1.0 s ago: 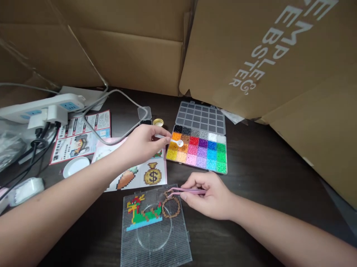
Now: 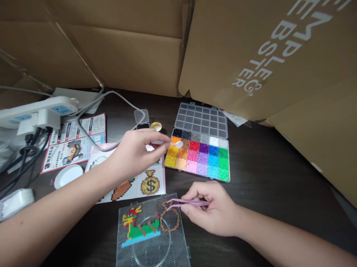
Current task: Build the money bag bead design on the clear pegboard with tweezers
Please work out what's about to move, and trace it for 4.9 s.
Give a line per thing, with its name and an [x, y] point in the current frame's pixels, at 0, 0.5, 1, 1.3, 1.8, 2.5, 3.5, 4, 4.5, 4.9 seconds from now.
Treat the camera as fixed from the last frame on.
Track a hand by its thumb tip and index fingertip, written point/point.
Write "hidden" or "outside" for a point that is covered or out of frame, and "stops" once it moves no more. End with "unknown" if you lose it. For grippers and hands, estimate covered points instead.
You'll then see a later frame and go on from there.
small white plastic spoon: [174, 144] hidden hidden hidden hidden [172, 155] [135, 194] stops
pink tweezers: [187, 203] [192, 200] [208, 177] [207, 169] [200, 164] [207, 181] [189, 188] [222, 156] [226, 148] [229, 152]
scoop of orange beads: hidden hidden hidden hidden hidden [177, 155] [143, 192] stops
left hand: [167, 146]/[171, 144] [178, 156]/[180, 162] unknown
right hand: [183, 211]/[184, 208] [187, 202]/[187, 203] [200, 174]/[200, 177] [199, 165]/[198, 169] [194, 163]/[192, 166] [197, 178]/[197, 182] [185, 193]/[184, 187] [222, 152]/[220, 156] [227, 150]/[229, 154] [229, 154]/[230, 157]

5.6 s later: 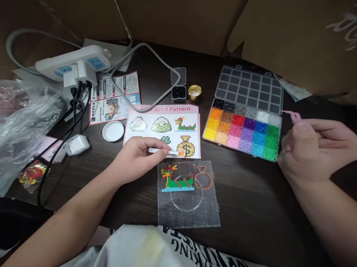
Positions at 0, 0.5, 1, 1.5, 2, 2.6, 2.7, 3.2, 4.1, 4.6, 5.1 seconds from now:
small white plastic spoon: [173, 153] [175, 150] [177, 149] [178, 151] [177, 146] [226, 119] [228, 119] [231, 121] [203, 117] [210, 115] [213, 115]
pink tweezers: [294, 118] [222, 174] [219, 169] [222, 167] [220, 166] [222, 166] [222, 167] [224, 165] [226, 168] stops
scoop of orange beads: [182, 154] [184, 151] [185, 150] [186, 152] [185, 147] [232, 121] [234, 120] hidden hidden hidden hidden
left hand: [170, 151]/[169, 153] [171, 150]/[173, 149] [172, 149]/[175, 152] [172, 150]/[173, 153] [176, 144]/[172, 149] [224, 115]/[217, 123] [227, 114]/[221, 120] [220, 125]/[223, 127] [198, 112]/[199, 117] [204, 116]/[208, 115] [208, 119]/[206, 122]
right hand: [298, 125]/[292, 125] [226, 163]/[225, 158] [217, 172]/[215, 169] [216, 171]/[215, 163] [216, 170]/[211, 165] [218, 171]/[211, 166] [219, 171]/[212, 167] stops

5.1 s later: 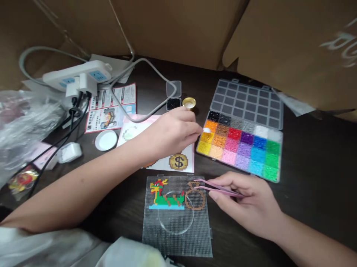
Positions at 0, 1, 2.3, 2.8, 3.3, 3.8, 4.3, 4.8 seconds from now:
small white plastic spoon: [205, 130] [204, 133] [198, 125] [216, 134] [219, 136] [220, 134] [217, 136] [213, 134]
pink tweezers: [219, 189] [220, 188] [218, 190] [216, 192] [232, 175] [231, 173] stops
left hand: [200, 133]/[199, 136] [201, 135]/[199, 140] [191, 121]/[191, 131] [212, 133]/[216, 136] [216, 138]/[214, 141] [216, 136]/[216, 139] [215, 136]/[216, 139] [211, 134]/[208, 137]
right hand: [211, 193]/[205, 188] [213, 192]/[209, 186] [214, 195]/[212, 191] [214, 193]/[214, 198] [225, 175]/[222, 178] [224, 174]/[220, 176] [223, 174]/[220, 174] [224, 174]/[222, 173]

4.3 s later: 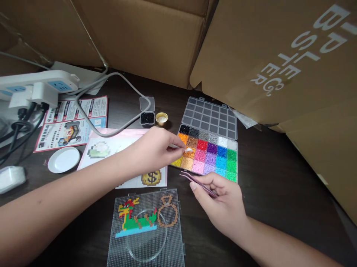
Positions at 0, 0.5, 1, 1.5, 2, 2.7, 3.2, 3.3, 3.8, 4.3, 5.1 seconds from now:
small white plastic spoon: [186, 150] [183, 148] [151, 158] [140, 168] [151, 189] [153, 188] [155, 189] [155, 188] [154, 189] [155, 189] [148, 175]
pink tweezers: [199, 184] [200, 182] [197, 185] [193, 185] [187, 196] [184, 194] [183, 194] [183, 194] [183, 195] [184, 196] [192, 203]
scoop of light orange beads: hidden [188, 150] [158, 159] [145, 169] [157, 189] [158, 190] [159, 191] [159, 191] [159, 192] [160, 192] [153, 177]
left hand: [184, 150]/[186, 152] [181, 148]/[180, 150] [149, 154]/[145, 159] [138, 163]/[134, 172] [148, 183]/[144, 189] [151, 183]/[147, 192] [152, 183]/[148, 194] [152, 184]/[148, 195] [152, 184]/[148, 195] [152, 184]/[148, 196] [144, 173]/[141, 179]
right hand: [193, 186]/[190, 186] [193, 185]/[192, 185] [191, 188]/[192, 186] [189, 188]/[185, 184] [182, 198]/[183, 196] [179, 197]/[179, 196] [178, 198]/[178, 197] [178, 197]/[177, 197] [178, 197]/[178, 198] [177, 198]/[177, 198] [188, 205]/[188, 209]

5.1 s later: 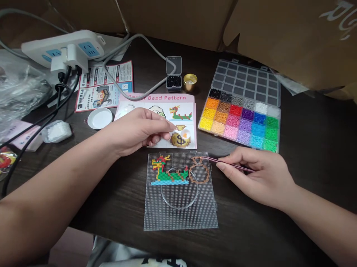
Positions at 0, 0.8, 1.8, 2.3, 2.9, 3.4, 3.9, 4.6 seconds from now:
small white plastic spoon: [178, 132] [173, 120] [176, 124] [176, 123] [177, 124] [177, 126] [181, 137] [181, 141]
scoop of light orange beads: [184, 134] [179, 122] [181, 126] [183, 125] [182, 126] [183, 128] [186, 139] [186, 143]
left hand: [175, 130]/[172, 136] [171, 118]/[165, 125] [172, 121]/[165, 126] [171, 121]/[164, 126] [169, 122]/[163, 127] [170, 124]/[168, 128] [178, 134]/[174, 139] [179, 136]/[175, 143]

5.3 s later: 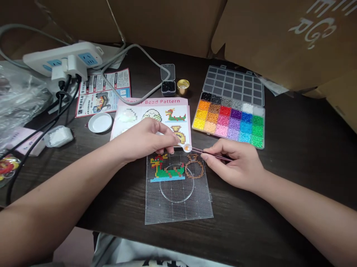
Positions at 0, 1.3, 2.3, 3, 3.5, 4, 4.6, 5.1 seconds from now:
small white plastic spoon: [183, 146] [182, 145] [181, 146] [181, 145] [177, 147] [163, 130] [163, 126] [167, 132]
pink tweezers: [210, 154] [217, 161] [217, 162] [219, 161] stops
scoop of light orange beads: [187, 148] [186, 147] [185, 148] [185, 148] [181, 149] [168, 132] [167, 128] [172, 134]
left hand: [181, 141]/[173, 150] [181, 141]/[174, 147] [180, 141]/[174, 147] [179, 143]/[174, 147] [174, 141]/[172, 146] [159, 125]/[158, 130] [160, 123]/[156, 131] [164, 128]/[162, 134]
right hand: [205, 157]/[207, 158] [212, 163]/[214, 166] [213, 164]/[216, 167] [213, 163]/[217, 168] [214, 161]/[216, 165] [214, 164]/[215, 166] [215, 166]/[214, 163] [216, 162]/[218, 163]

